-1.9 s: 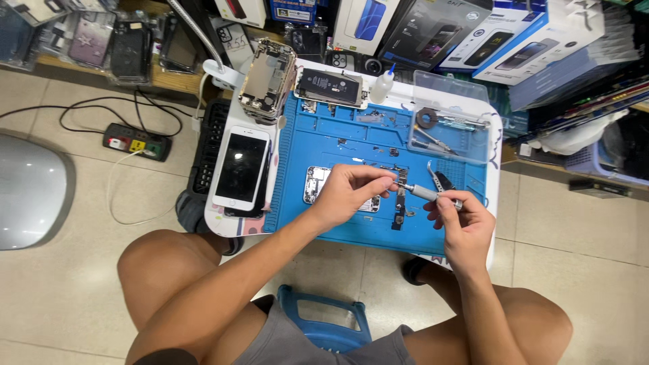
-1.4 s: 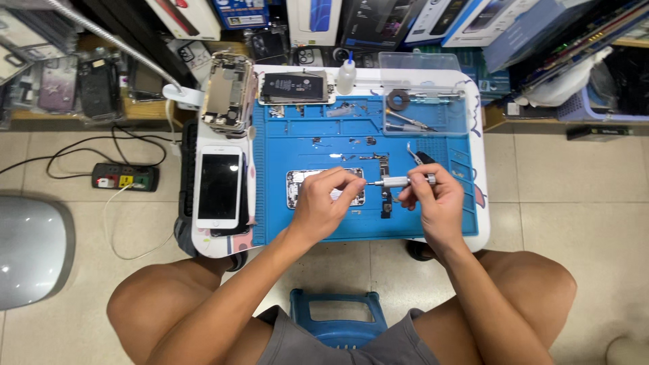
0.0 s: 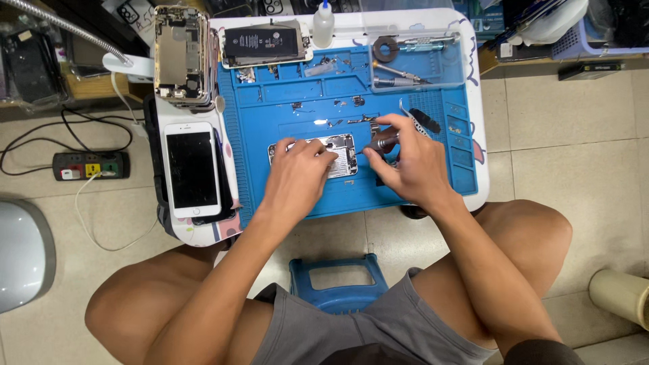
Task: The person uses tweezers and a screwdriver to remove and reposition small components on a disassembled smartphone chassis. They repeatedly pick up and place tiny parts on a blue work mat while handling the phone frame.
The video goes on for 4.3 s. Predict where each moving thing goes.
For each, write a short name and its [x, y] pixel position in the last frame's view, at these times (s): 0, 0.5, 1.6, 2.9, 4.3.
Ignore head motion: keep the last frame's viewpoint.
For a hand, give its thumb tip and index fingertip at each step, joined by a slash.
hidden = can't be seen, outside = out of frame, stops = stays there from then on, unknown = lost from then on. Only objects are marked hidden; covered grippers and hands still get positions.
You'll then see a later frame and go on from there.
silver precision screwdriver: [381, 143] [367, 158] [352, 163] [355, 162] [392, 137]
left hand: [325, 165]/[332, 161] [325, 175]/[337, 172] [320, 173]/[335, 169] [314, 170]/[325, 167] [343, 167]/[346, 166]
right hand: [370, 148]/[383, 120] [359, 159]/[363, 147] [353, 161]/[347, 157] [360, 156]/[354, 148] [401, 127]/[395, 125]

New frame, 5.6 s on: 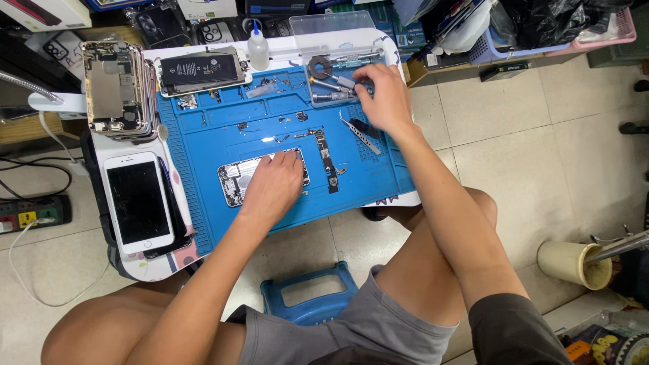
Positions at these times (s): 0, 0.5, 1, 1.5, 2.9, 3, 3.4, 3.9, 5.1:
curved metal tweezers: [362, 138] [362, 138] [353, 132] [353, 133] [315, 169] [314, 169] [310, 170] stops
left hand: [289, 173]/[293, 169] [295, 182]/[294, 169] [296, 180]/[294, 168] [289, 186]/[293, 184] [287, 189]/[289, 189] [286, 188]/[289, 189] [284, 189]/[288, 189] [284, 188]/[289, 188] [286, 187]/[295, 186]
right hand: [358, 85]/[354, 77] [361, 152]/[365, 144] [362, 141]/[366, 138] [360, 143]/[365, 136] [310, 171]/[306, 170] [310, 172]/[305, 171] [307, 173]/[302, 172] stops

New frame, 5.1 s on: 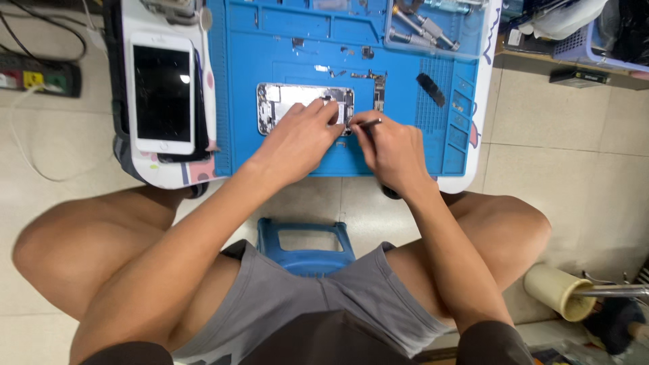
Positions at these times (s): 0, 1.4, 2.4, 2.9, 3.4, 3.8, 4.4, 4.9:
curved metal tweezers: [364, 125] [363, 126] [367, 124] [365, 126] [361, 126] [367, 122] [395, 107] [417, 95]
left hand: [327, 131]/[336, 133] [324, 138]/[333, 134] [327, 136]/[336, 133] [324, 138]/[333, 132] [323, 138]/[332, 132] [324, 140]/[335, 133] [332, 139]/[339, 133] [337, 122]/[335, 122]
right hand: [356, 123]/[352, 124] [358, 124]/[351, 124] [360, 123]/[352, 125] [358, 125]/[352, 124] [358, 125]/[348, 125] [361, 122]/[353, 122] [430, 106]/[421, 94] [419, 110]/[414, 87]

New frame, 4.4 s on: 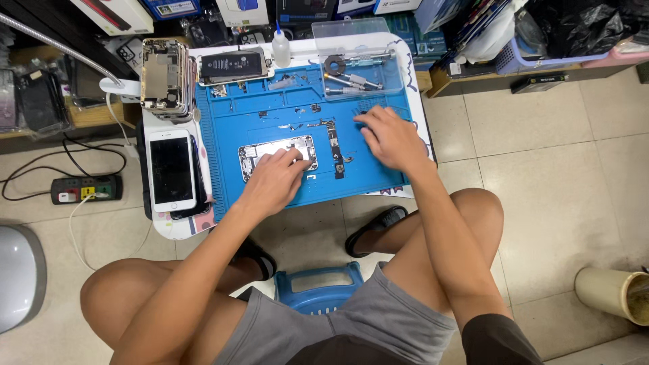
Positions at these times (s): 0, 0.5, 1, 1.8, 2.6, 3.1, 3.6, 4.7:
silver precision screwdriver: [358, 80] [358, 80] [358, 80] [399, 88] [362, 123] [321, 147] stops
curved metal tweezers: [343, 138] [360, 126] stops
left hand: [299, 174]/[305, 169] [305, 162]/[304, 163] [310, 169]/[309, 157] [307, 165]/[311, 159] [295, 168]/[297, 164] stops
right hand: [364, 129]/[357, 123] [364, 136]/[356, 121] [373, 83]/[376, 82] [401, 85]/[403, 80] [353, 125]/[359, 123] [311, 152]/[313, 149] stops

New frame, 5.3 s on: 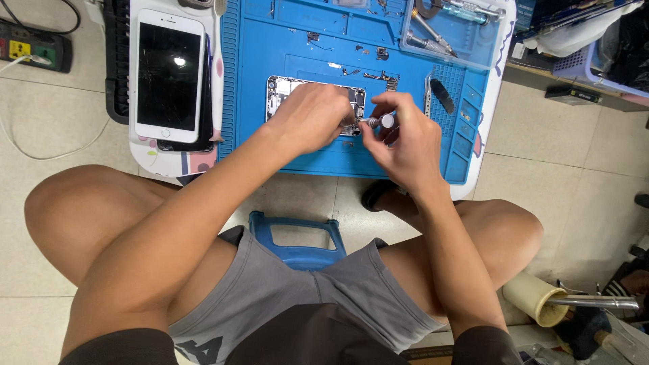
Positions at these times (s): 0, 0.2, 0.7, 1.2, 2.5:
right hand: [365, 123]/[375, 103] [366, 117]/[373, 106] [375, 113]/[374, 106] [378, 115]/[371, 105] [385, 118]/[382, 110]

